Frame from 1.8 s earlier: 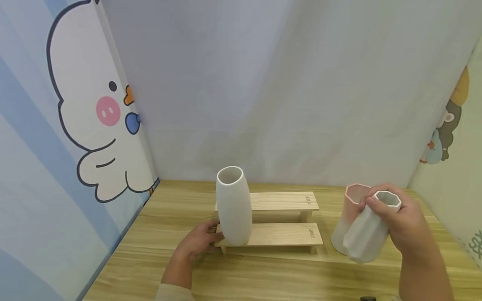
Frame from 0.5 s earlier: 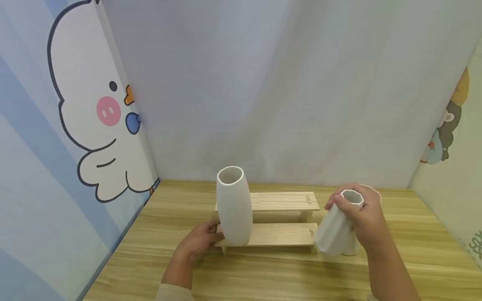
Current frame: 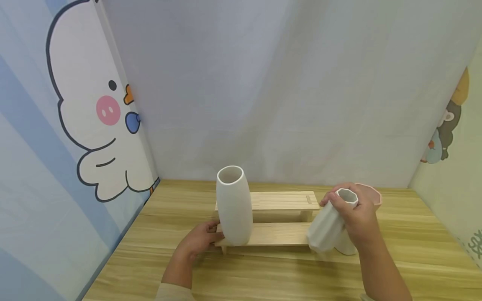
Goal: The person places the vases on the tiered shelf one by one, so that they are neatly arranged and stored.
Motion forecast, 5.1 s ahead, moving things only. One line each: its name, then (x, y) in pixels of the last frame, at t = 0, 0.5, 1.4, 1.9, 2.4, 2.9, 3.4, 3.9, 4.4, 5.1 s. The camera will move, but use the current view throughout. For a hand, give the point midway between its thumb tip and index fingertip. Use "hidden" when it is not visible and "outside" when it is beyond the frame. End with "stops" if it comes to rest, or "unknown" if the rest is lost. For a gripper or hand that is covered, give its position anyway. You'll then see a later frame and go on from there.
small white ribbed vase: (331, 222) (326, 220) (314, 209) (305, 206) (302, 208) stops
right hand: (322, 194) (318, 192) (303, 180) (294, 178) (289, 179) (287, 179) (287, 180) (288, 180) (287, 180) (292, 173)

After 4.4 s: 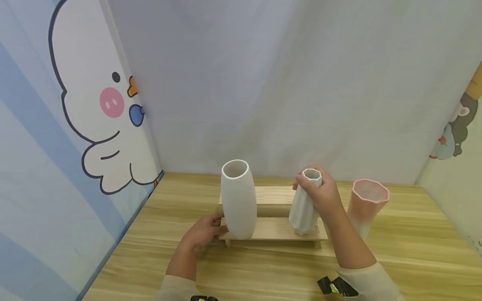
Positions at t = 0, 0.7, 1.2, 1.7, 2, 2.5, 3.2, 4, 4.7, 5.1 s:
right hand: (292, 175) (297, 168) (315, 161) (355, 160) (373, 164) (398, 173) (400, 180) (370, 186) (358, 187) (357, 187)

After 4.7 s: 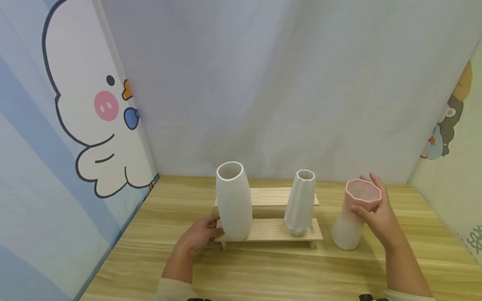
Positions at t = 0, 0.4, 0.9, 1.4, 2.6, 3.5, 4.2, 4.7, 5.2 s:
pink and white gradient vase: (354, 215) (354, 215) (354, 215) (354, 215) (358, 215) (360, 215) (362, 213) (364, 211) (365, 210)
right hand: (350, 187) (349, 187) (346, 188) (345, 189) (349, 189) (352, 186) (355, 183) (357, 182) (363, 182)

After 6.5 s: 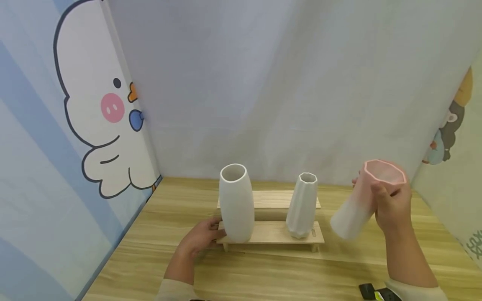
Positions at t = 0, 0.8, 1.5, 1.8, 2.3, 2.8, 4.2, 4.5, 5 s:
pink and white gradient vase: (365, 200) (354, 184) (345, 169) (339, 164) (329, 159) (313, 158) (304, 166) stops
right hand: (360, 171) (350, 155) (338, 140) (335, 134) (323, 128) (309, 129) (299, 139) stops

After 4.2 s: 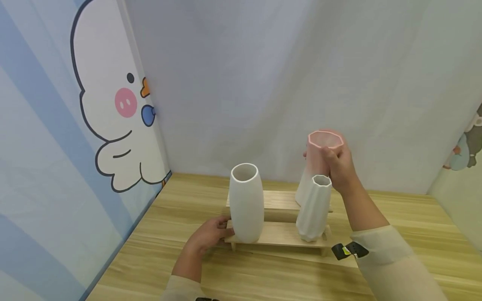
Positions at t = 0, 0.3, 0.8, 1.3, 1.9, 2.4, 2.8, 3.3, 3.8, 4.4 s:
right hand: (313, 140) (312, 141) (310, 142) (308, 142) (307, 143) (306, 143) (306, 143) (308, 141) (318, 136) (356, 135)

